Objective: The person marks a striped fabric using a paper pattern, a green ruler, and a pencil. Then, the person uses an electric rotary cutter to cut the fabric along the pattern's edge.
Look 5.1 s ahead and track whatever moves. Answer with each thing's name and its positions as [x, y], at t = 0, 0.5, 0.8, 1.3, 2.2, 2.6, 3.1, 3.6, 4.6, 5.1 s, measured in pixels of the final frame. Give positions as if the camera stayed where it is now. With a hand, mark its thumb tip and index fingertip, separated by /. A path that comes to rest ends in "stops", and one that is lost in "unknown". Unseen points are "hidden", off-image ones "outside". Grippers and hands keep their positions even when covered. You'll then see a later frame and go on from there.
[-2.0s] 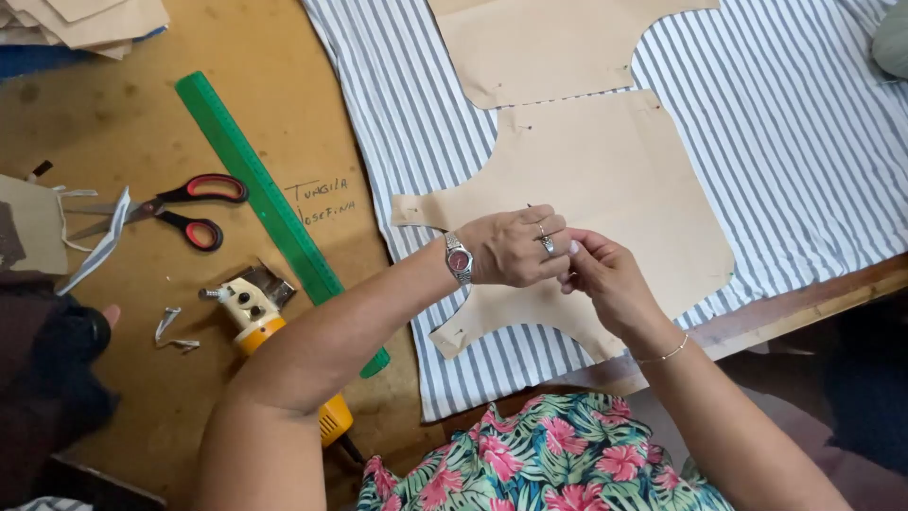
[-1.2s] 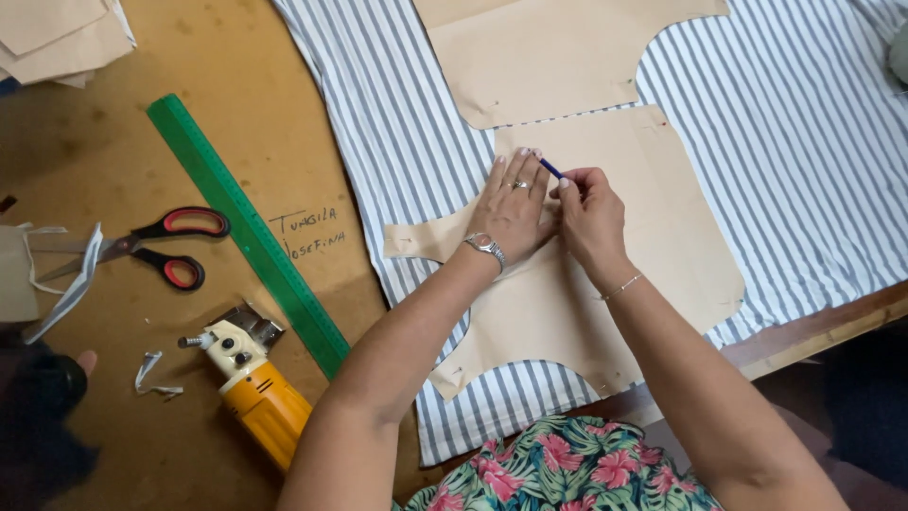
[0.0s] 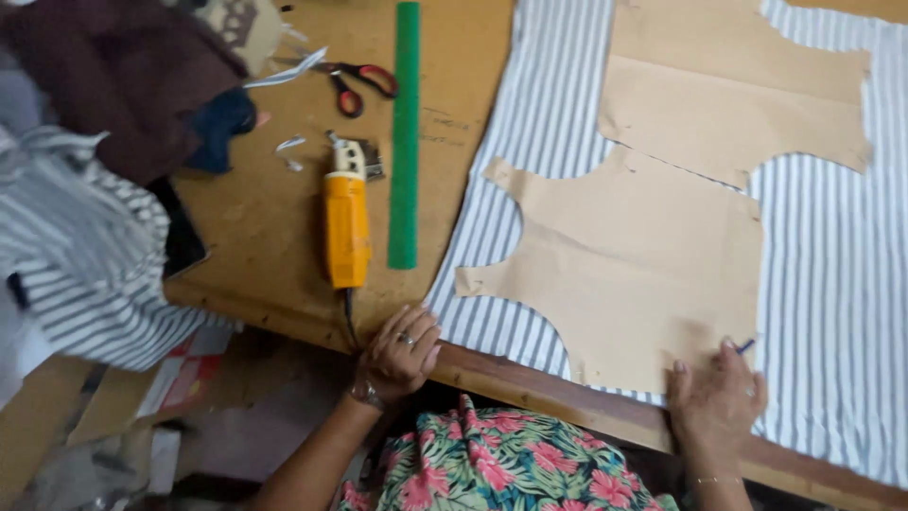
green plastic ruler: [406, 135] [406, 135] [406, 135] [403, 99] [481, 169] [578, 193] [652, 195] [833, 397] [764, 335] [754, 313]
short dark blue pencil: [742, 349] [729, 346] [724, 344] [721, 331] [646, 287] [628, 230] [713, 289] [856, 509] [817, 442] [807, 442]
left hand: [434, 344]/[440, 328] [433, 344]/[438, 332] [429, 262]/[425, 250] [407, 185]/[400, 159] [472, 191]/[475, 173] [587, 233]/[584, 218] [649, 325]/[665, 271] [555, 331]/[569, 314] [707, 345]/[719, 323] [746, 322]/[773, 294]
right hand: [683, 364]/[727, 344] [672, 358]/[710, 342] [674, 359]/[707, 342] [684, 348]/[712, 326] [635, 314]/[636, 298] [586, 275]/[613, 232] [673, 320]/[695, 282] [800, 505]/[841, 494] [766, 452]/[803, 433] [763, 454]/[797, 431]

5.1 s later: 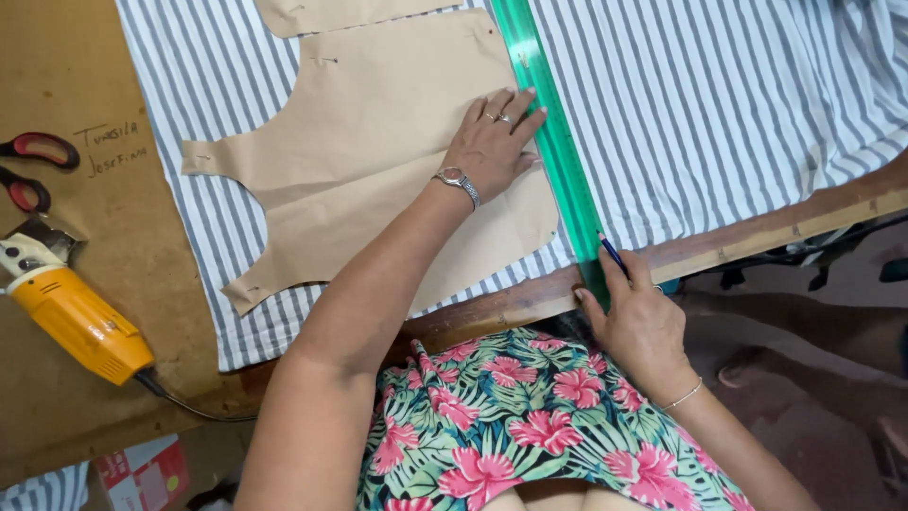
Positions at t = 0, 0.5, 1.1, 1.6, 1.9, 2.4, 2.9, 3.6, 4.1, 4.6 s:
green plastic ruler: [550, 135] [553, 143] [558, 174] [558, 175] [555, 165] [555, 164] [555, 156] [556, 165] stops
short dark blue pencil: [614, 257] [601, 260] [627, 235] [599, 130] [594, 123] [598, 103] [667, 146] [626, 286] stops
left hand: [534, 158]/[542, 111] [537, 153]/[540, 112] [566, 176]/[548, 103] [566, 185]/[546, 101] [566, 174]/[545, 94] stops
right hand: [582, 291]/[604, 251] [572, 293]/[592, 256] [618, 267]/[606, 242] [601, 152]/[585, 147] [594, 151]/[579, 139] [607, 114]/[598, 99] [668, 151]/[670, 143] [581, 325]/[608, 283] stops

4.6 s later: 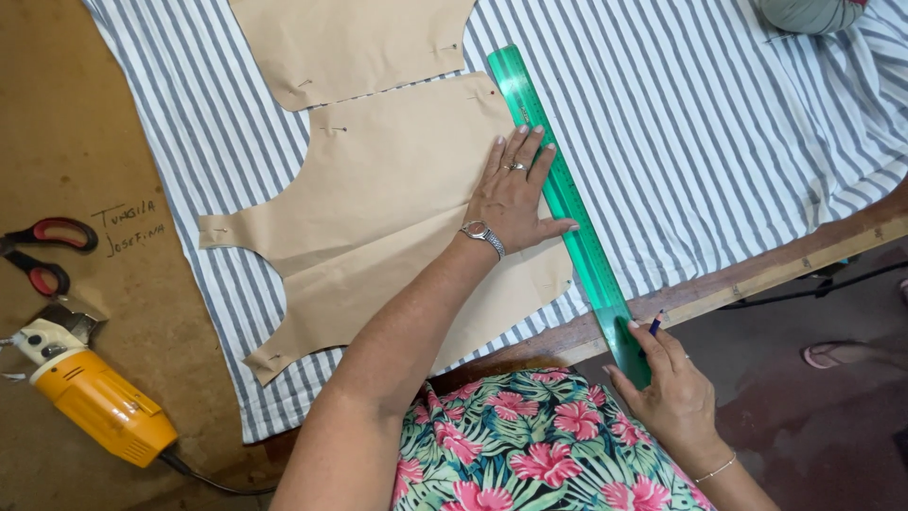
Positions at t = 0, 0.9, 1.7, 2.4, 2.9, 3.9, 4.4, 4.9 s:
green plastic ruler: [569, 216] [575, 222] [568, 210] [570, 224] [566, 225] [556, 164] [575, 179] [571, 193]
short dark blue pencil: [654, 328] [608, 170] [562, 132] [679, 329] [707, 313] [694, 274] [666, 282] [670, 311]
left hand: [577, 224]/[552, 146] [581, 226]/[553, 149] [579, 228]/[551, 145] [582, 226]/[551, 147] [557, 204]/[574, 203] [477, 145]/[484, 127] [548, 218]/[528, 166] [563, 219]/[549, 160]
right hand: [611, 370]/[633, 323] [611, 186]/[610, 169] [561, 136]/[557, 121] [668, 352]/[663, 319] [652, 359]/[674, 309] [638, 318]/[661, 272] [616, 315]/[643, 278] [618, 343]/[646, 308]

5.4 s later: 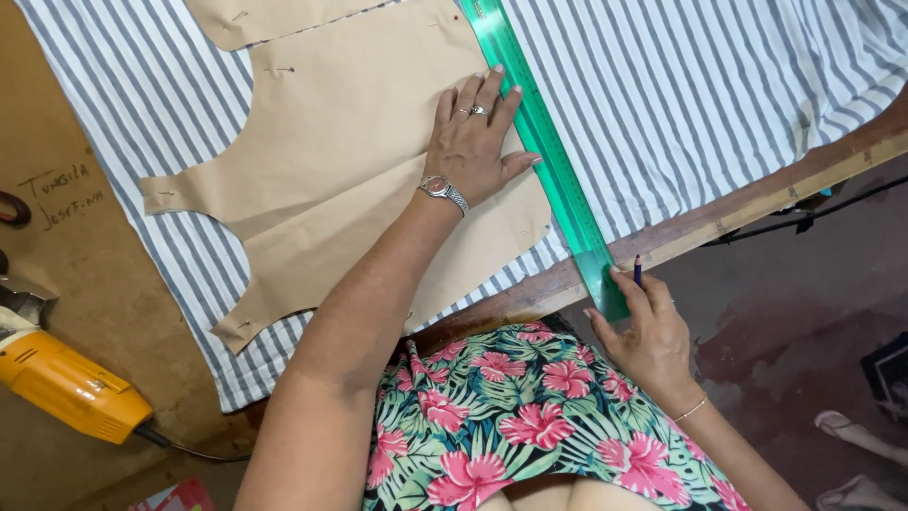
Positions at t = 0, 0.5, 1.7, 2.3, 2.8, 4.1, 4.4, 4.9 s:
green plastic ruler: [541, 139] [532, 133] [527, 131] [530, 131] [534, 137] [558, 120] [520, 42] [361, 113]
short dark blue pencil: [638, 274] [648, 265] [528, 29] [527, 16] outside [673, 235] [731, 155] [575, 10]
left hand: [538, 155]/[516, 92] [540, 170]/[512, 92] [540, 170]/[515, 86] [543, 169]/[513, 78] [547, 178]/[515, 61] [525, 243]/[519, 165] [449, 208]/[468, 194] [272, 109]/[302, 124]
right hand: [591, 311]/[614, 272] [623, 290]/[620, 266] [519, 78]/[514, 49] [522, 47]/[512, 41] outside [634, 281]/[659, 245] [665, 214]/[702, 169] [573, 61]/[560, 38]

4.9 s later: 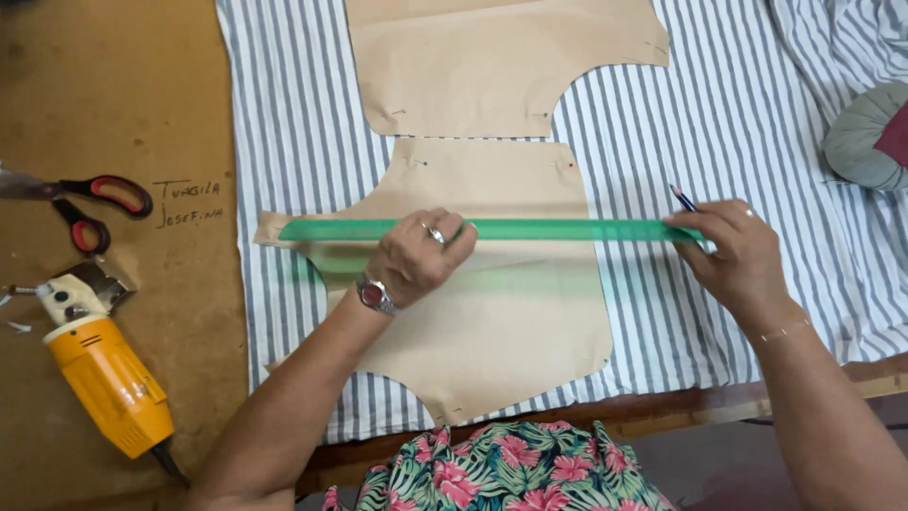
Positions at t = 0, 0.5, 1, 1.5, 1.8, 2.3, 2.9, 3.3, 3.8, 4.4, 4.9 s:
green plastic ruler: [494, 230] [466, 155] [465, 154] [457, 155] stops
short dark blue pencil: [687, 203] [619, 127] [613, 132] [610, 132] [623, 119] [629, 117] [501, 140] [415, 139] [434, 139] [594, 136] [656, 121]
left hand: [441, 215]/[462, 234] [444, 156]/[447, 156] [435, 156]/[445, 152] [435, 158]/[444, 154] [442, 168]/[446, 157] [442, 168]/[445, 159] [443, 166]/[444, 160] [438, 164]/[439, 161] [441, 165]/[443, 160] [438, 160]/[444, 157] [437, 158]/[445, 155]
right hand: [673, 238]/[670, 219] [621, 148]/[610, 141] [613, 165]/[602, 145] [606, 167]/[599, 143] [623, 149]/[611, 134] [635, 143]/[616, 136] [515, 136]/[510, 131] [438, 138]/[427, 133] [459, 138]/[448, 138] [626, 136]/[602, 131] [671, 124]/[664, 111]

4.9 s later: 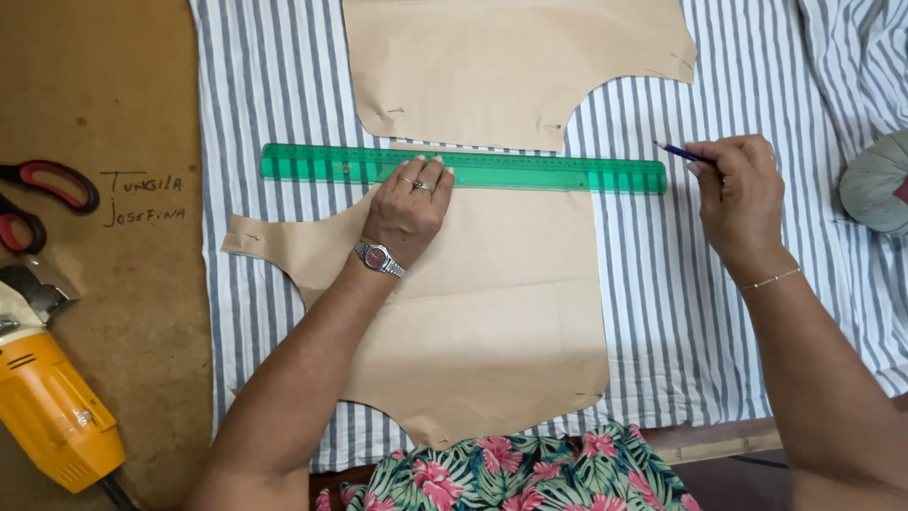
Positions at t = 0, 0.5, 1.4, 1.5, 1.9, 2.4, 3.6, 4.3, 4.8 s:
green plastic ruler: [463, 169] [411, 261] [641, 426] [650, 411] [528, 377] [484, 389] [473, 381] [474, 381] [470, 393]
short dark blue pencil: [682, 153] [812, 328] [673, 440] [637, 439] [683, 449] [638, 328] [604, 325] [606, 329] [591, 365]
left hand: [440, 174]/[449, 172] [433, 241]/[448, 241] [623, 477]/[596, 373] [601, 461]/[605, 421] [446, 399]/[445, 385] [426, 410]/[427, 396] [387, 411]/[392, 396] [387, 406]/[397, 398] [383, 405]/[393, 403]
right hand: [698, 158]/[693, 144] [806, 347]/[774, 338] [640, 447]/[666, 424] [596, 438]/[617, 414] [659, 459]/[668, 452] [631, 351]/[627, 347] [602, 350]/[594, 343] [605, 354]/[595, 347] [600, 383]/[578, 381]

